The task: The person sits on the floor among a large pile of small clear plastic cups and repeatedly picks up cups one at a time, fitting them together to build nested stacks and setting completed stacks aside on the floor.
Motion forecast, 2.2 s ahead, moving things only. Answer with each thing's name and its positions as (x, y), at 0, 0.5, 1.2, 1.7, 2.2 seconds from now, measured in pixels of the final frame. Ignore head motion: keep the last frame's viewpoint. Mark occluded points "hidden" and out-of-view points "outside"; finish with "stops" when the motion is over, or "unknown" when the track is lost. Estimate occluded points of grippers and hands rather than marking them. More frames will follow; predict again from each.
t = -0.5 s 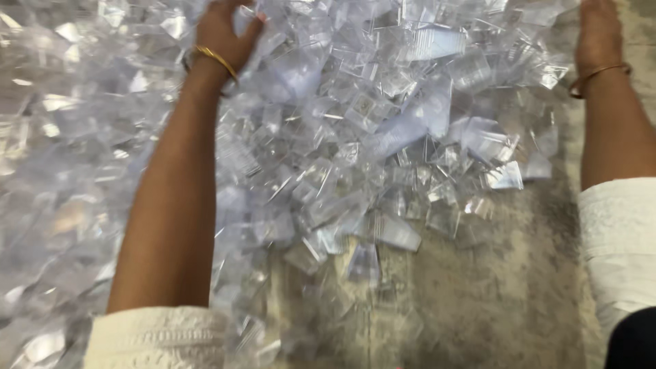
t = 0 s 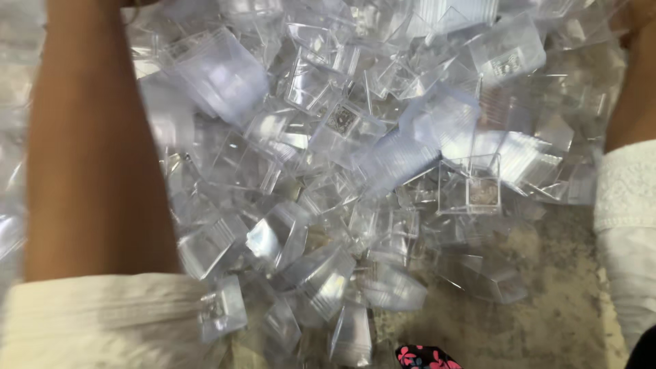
heap of clear plastic cups: (364, 121) (354, 146) (346, 318) (312, 351) outside

